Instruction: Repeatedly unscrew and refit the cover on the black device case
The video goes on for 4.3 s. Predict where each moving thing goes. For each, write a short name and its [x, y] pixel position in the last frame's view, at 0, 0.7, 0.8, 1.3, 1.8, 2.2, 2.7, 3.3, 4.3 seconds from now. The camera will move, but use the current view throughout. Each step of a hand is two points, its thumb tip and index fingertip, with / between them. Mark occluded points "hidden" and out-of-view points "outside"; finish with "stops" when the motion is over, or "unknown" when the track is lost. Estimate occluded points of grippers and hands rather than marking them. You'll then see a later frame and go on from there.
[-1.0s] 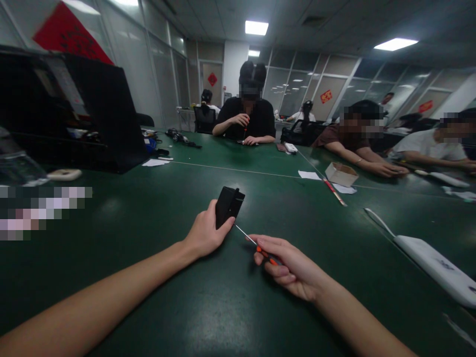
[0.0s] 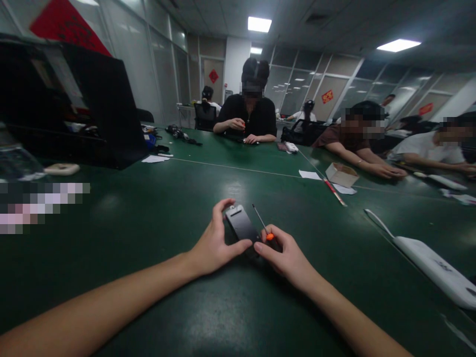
black device case with green circuit board: [241, 227] [239, 244] [237, 241] [237, 240] [237, 239] [237, 239] [236, 237] [237, 239] [242, 249]
black case cover: [242, 224] [239, 241] [238, 238] [237, 237] [238, 236] [238, 236] [236, 234] [238, 236] [242, 245]
orange and black screwdriver: [269, 235] [273, 232] [275, 234] [272, 236] [271, 235] [272, 235] [267, 240] [253, 245] hidden
left hand: [249, 243]/[236, 201] [248, 255]/[245, 237] [247, 249]/[243, 234] [246, 248]/[242, 232] [247, 248]/[242, 233] [246, 248]/[242, 232] [245, 244]/[240, 229] [247, 250]/[241, 231] [252, 266]/[250, 239]
right hand: [254, 241]/[264, 245] [276, 234]/[269, 232] [279, 234]/[272, 233] [276, 237]/[271, 235] [277, 235]/[271, 233] [279, 235]/[272, 232] [272, 241]/[267, 238] [258, 252]/[250, 244] [260, 246]/[249, 238]

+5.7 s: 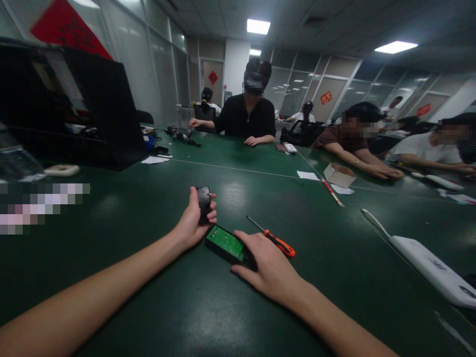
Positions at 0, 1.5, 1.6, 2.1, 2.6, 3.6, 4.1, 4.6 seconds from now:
black device case with green circuit board: [228, 246] [242, 239] [243, 239] [247, 242] [247, 237] [247, 235] [243, 235] [241, 234]
black case cover: [204, 204] [231, 212] [231, 212] [245, 226] [246, 226] [248, 226] [244, 230] [241, 228]
left hand: [196, 186]/[215, 196] [229, 210]/[243, 208] [229, 209]/[244, 209] [240, 232]/[251, 215] [239, 230]/[241, 203] [234, 213]/[243, 219] [236, 214]/[242, 220] [245, 231]/[242, 217]
right hand: [236, 272]/[235, 233] [256, 251]/[251, 233] [256, 252]/[251, 233] [255, 251]/[249, 232] [259, 247]/[259, 228] [260, 246]/[265, 219] [259, 248]/[261, 219] [254, 237]/[253, 222]

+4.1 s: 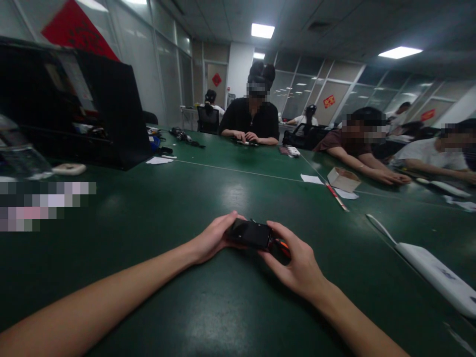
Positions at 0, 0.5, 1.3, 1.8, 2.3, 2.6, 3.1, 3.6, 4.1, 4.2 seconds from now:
black device case with green circuit board: [248, 239] [246, 238] [244, 232] [250, 239] [250, 240] [250, 238] [254, 230] [256, 225] stops
black case cover: [249, 233] [246, 231] [247, 228] [254, 237] [256, 238] [256, 237] [257, 231] [259, 225] stops
left hand: [241, 217]/[247, 223] [250, 235]/[247, 221] [251, 235]/[244, 212] [261, 263]/[263, 241] [264, 267]/[261, 255] [262, 263]/[259, 251] [270, 259]/[269, 243] [269, 249]/[266, 231] [267, 253]/[267, 238] [266, 256]/[267, 241]
right hand: [265, 252]/[267, 223] [260, 241]/[258, 225] [256, 243]/[249, 232] [261, 240]/[246, 242] [262, 241]/[247, 261] [258, 244]/[243, 248] [256, 237]/[250, 229] [258, 229]/[253, 228] [256, 234]/[253, 229] [255, 237]/[253, 231]

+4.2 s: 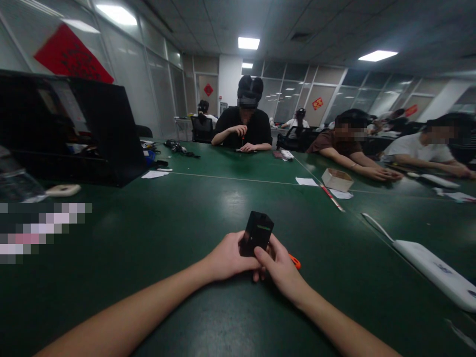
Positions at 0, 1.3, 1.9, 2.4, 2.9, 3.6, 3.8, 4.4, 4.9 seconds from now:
black device case with green circuit board: [255, 235] [251, 243] [248, 250] [253, 242] [234, 220] [227, 214] [227, 212] [230, 216] [232, 218]
black case cover: [260, 235] [256, 242] [249, 247] [257, 241] [234, 218] [230, 213] [229, 211] [238, 217] [239, 218]
orange and black screwdriver: [292, 260] [292, 260] [292, 260] [292, 260] [271, 246] [261, 254] [263, 248] [266, 250] [260, 247]
left hand: [265, 267]/[265, 251] [258, 249]/[262, 244] [253, 237]/[259, 240] [267, 273]/[264, 244] [248, 239]/[245, 226] [240, 231]/[235, 220] [239, 228]/[233, 219] [239, 230]/[233, 221] [241, 233]/[236, 225]
right hand: [252, 248]/[251, 241] [251, 254]/[246, 241] [248, 254]/[245, 247] [255, 250]/[248, 240] [271, 251]/[273, 246] [260, 257]/[260, 260] [259, 252]/[258, 256] [261, 246]/[253, 248] [266, 260]/[257, 246]

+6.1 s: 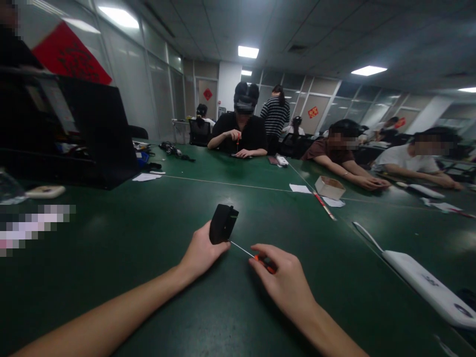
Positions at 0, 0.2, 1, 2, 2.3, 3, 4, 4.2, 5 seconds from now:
black device case with green circuit board: [222, 224] [222, 224] [224, 227] [224, 227] [224, 227] [224, 227] [226, 229] [226, 229] [235, 242]
black case cover: [230, 225] [229, 226] [230, 228] [230, 228] [230, 228] [232, 226] [234, 228] [235, 229] [236, 239]
orange and black screwdriver: [257, 259] [256, 259] [254, 257] [251, 256] [252, 258] [253, 261] [249, 250] [249, 250] [258, 259]
left hand: [229, 242]/[226, 232] [229, 243]/[226, 234] [228, 248]/[224, 239] [230, 234]/[227, 236] [231, 233]/[227, 236] [231, 234]/[222, 232] [231, 238]/[220, 231] [231, 239]/[219, 232] [234, 240]/[243, 238]
right hand: [252, 258]/[248, 248] [252, 254]/[248, 248] [251, 259]/[243, 251] [250, 261]/[244, 250] [251, 261]/[243, 251] [248, 262]/[241, 254] [259, 261]/[248, 247] [257, 259]/[247, 248] [240, 264]/[252, 266]

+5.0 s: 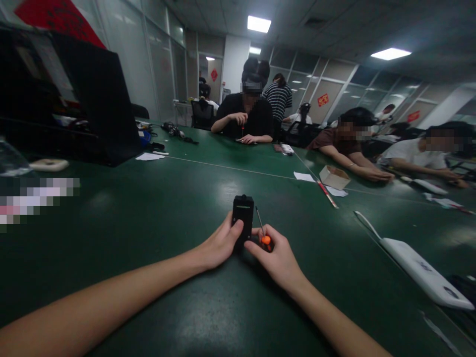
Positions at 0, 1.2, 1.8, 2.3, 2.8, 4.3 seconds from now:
black device case with green circuit board: [242, 221] [238, 237] [239, 237] [237, 237] [238, 239] [235, 245]
black case cover: [242, 218] [241, 232] [241, 232] [239, 232] [240, 233] [238, 238]
orange and black screwdriver: [265, 237] [267, 231] [278, 231] [278, 234] [252, 237] hidden
left hand: [241, 218]/[249, 218] [241, 228]/[239, 227] [241, 226]/[240, 228] [240, 223]/[236, 228] [241, 223]/[240, 225] [236, 248]/[240, 231]
right hand: [246, 240]/[257, 244] [275, 234]/[265, 231] [273, 235]/[265, 231] [268, 237]/[262, 234] [254, 241]/[248, 238] [260, 241]/[250, 230]

